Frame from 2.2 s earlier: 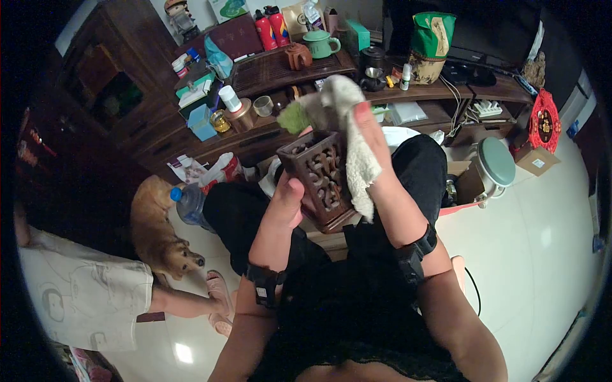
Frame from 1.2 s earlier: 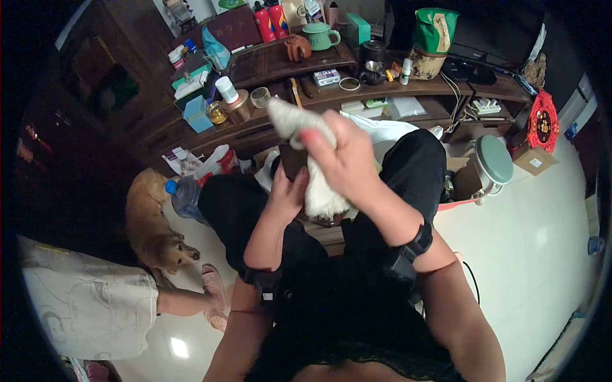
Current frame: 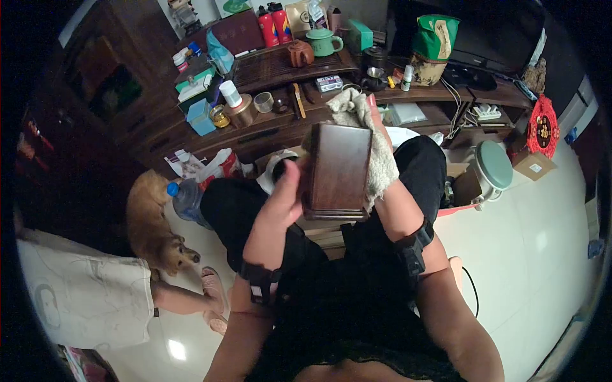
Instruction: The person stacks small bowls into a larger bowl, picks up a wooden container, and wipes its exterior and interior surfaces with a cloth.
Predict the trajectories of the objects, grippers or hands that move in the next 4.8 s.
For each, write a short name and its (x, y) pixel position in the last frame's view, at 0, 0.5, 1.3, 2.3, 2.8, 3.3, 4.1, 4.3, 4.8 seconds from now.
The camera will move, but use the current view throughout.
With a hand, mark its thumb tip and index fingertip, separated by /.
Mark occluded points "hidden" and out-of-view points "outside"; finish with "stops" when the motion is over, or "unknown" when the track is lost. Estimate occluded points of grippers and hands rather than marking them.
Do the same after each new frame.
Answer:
carved dark wooden container: (338, 172) (301, 170) (309, 195) (321, 163) (315, 177) (304, 153) (306, 169) (305, 174) (299, 174)
white and green cloth: (371, 143) (321, 155) (295, 159) (350, 155) (333, 129) (299, 184) (363, 157) (367, 157) (350, 183)
left hand: (281, 158)/(321, 151) (290, 153)/(314, 144) (297, 165)/(314, 153) (292, 153)/(303, 149) (277, 174)/(312, 157) (271, 162)/(300, 147) (319, 193)/(286, 140) (310, 183)/(286, 141) (302, 178)/(284, 143)
right hand: (368, 97)/(334, 110) (313, 162)/(321, 108) (302, 197)/(295, 137) (358, 117)/(335, 123) (335, 124)/(324, 105) (292, 208)/(270, 178) (363, 119)/(355, 112) (365, 132)/(358, 119) (362, 191)/(346, 167)

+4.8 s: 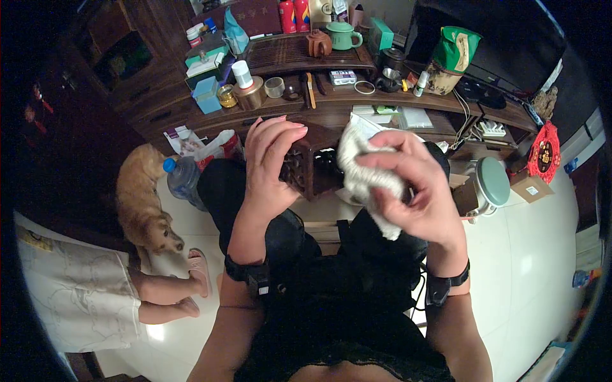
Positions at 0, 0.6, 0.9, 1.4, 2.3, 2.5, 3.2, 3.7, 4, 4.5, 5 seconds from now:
carved dark wooden container: (314, 164) (306, 152) (327, 158) (336, 164) (333, 146) (332, 159) (343, 161) (305, 145) (326, 148) (331, 168) (304, 153)
white and green cloth: (371, 180) (316, 179) (363, 245) (374, 218) (367, 196) (348, 163) (381, 225) (397, 198) (357, 222) (355, 168) (427, 198)
left hand: (315, 169)/(304, 129) (314, 164)/(287, 125) (312, 166)/(328, 144) (330, 169)/(339, 142) (339, 170)/(327, 131) (336, 176)/(328, 126) (334, 165)/(347, 142) (311, 150)/(295, 129) (318, 156)/(321, 134) (330, 180)/(331, 130) (309, 151)/(289, 117)
right hand: (381, 190)/(369, 163) (345, 208)/(318, 171) (351, 202)/(342, 185) (368, 201)/(351, 195) (358, 183)/(354, 170) (365, 186)/(356, 179) (375, 196)/(351, 187) (410, 193)/(368, 152) (343, 195)/(341, 177) (368, 194)/(362, 188) (431, 198)/(399, 145)

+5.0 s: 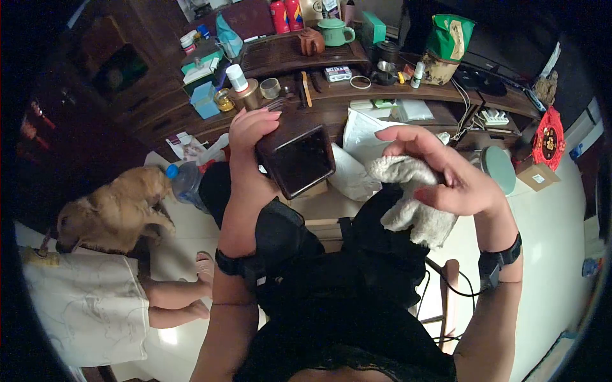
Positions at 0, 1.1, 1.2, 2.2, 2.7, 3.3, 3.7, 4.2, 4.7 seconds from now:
carved dark wooden container: (293, 156) (307, 157) (299, 157) (331, 173) (334, 169) (337, 167) (332, 162) (285, 158) (312, 153)
white and green cloth: (417, 196) (332, 212) (321, 190) (368, 228) (371, 219) (377, 221) (382, 212) (397, 193) (344, 219)
left hand: (298, 154)/(274, 123) (309, 159)/(300, 134) (307, 154)/(291, 127) (327, 173)/(335, 152) (323, 170)/(333, 150) (326, 168)/(340, 148) (329, 163)/(329, 140) (290, 156)/(263, 137) (314, 163)/(308, 137)
right hand: (422, 196)/(386, 142) (338, 191)/(318, 161) (335, 186)/(314, 155) (358, 210)/(369, 200) (355, 200)/(345, 197) (360, 204)/(360, 204) (372, 197)/(336, 184) (402, 183)/(366, 151) (349, 213)/(332, 162)

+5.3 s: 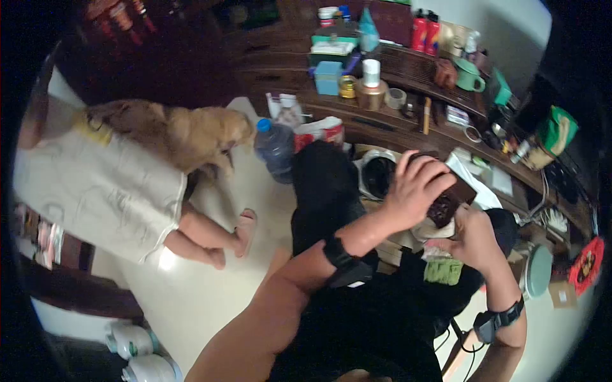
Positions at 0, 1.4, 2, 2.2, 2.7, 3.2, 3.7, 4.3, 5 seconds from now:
carved dark wooden container: (442, 194) (436, 171) (444, 184) (427, 162) (433, 154) (447, 143) (451, 148) (445, 134) (441, 135)
white and green cloth: (440, 250) (481, 246) (465, 249) (492, 242) (492, 204) (498, 152) (460, 119) (463, 124) (450, 128)
left hand: (434, 193)/(450, 177) (433, 176)/(433, 141) (429, 177)/(447, 162) (428, 176)/(417, 130) (439, 200)/(420, 121) (454, 174)/(436, 116) (452, 157)/(455, 135) (440, 149)/(440, 121) (441, 151)/(439, 119)
right hand: (433, 242)/(453, 225) (477, 251)/(483, 200) (458, 215)/(442, 200) (501, 224)/(474, 203) (520, 183)/(500, 160) (534, 135)/(503, 111) (464, 128)/(455, 115) (466, 118)/(466, 118) (450, 134)/(449, 126)

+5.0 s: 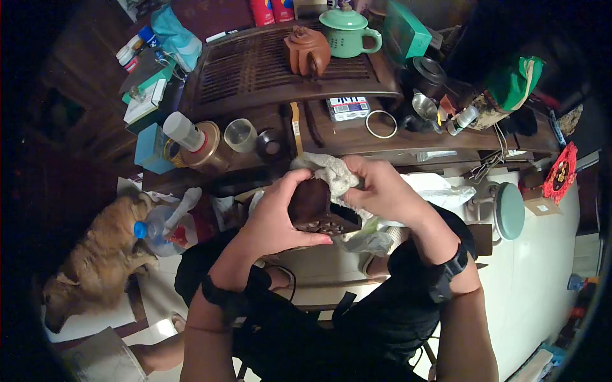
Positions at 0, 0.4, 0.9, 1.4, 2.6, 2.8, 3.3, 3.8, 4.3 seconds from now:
carved dark wooden container: (320, 208) (311, 196) (314, 197) (328, 218) (318, 183) (313, 183) (289, 183) (288, 182) (317, 229)
white and green cloth: (335, 180) (385, 153) (344, 150) (301, 187) (346, 152) (350, 157) (300, 152) (308, 151) (311, 213)
left hand: (327, 240)/(310, 174) (317, 236)/(291, 162) (319, 242)/(296, 164) (340, 244)/(331, 192) (301, 192)/(286, 170) (295, 180)/(277, 157) (280, 177)/(273, 148) (264, 163)/(298, 148) (299, 186)/(323, 176)
right hand: (337, 197)/(332, 174) (388, 137)/(377, 132) (366, 147)/(329, 142) (322, 187)/(305, 185) (345, 145)/(330, 144) (349, 144)/(333, 132) (298, 199)/(311, 138) (305, 197)/(308, 132) (303, 239)/(280, 218)

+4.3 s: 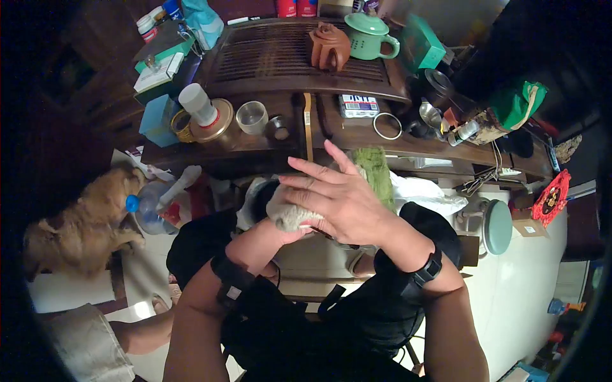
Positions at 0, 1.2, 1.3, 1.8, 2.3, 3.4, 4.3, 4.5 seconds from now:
carved dark wooden container: (320, 215) (300, 174) (298, 196) (331, 186) (329, 204) (320, 176) (293, 157) (295, 157)
white and green cloth: (320, 196) (325, 155) (308, 168) (355, 149) (323, 155) (347, 131) (360, 178) (336, 159)
left hand: (309, 171)/(332, 165) (287, 149)/(319, 146) (298, 161)/(318, 153) (307, 161)/(318, 154) (318, 170)/(329, 166) (277, 151)/(325, 154) (276, 139)/(301, 134) (287, 142)/(292, 132)
right hand: (309, 221)/(290, 197) (327, 194)/(317, 156) (319, 206)/(302, 178) (374, 141)/(348, 132) (328, 170)/(326, 139) (345, 169)/(338, 133) (384, 133)/(362, 132) (347, 162)/(342, 144)

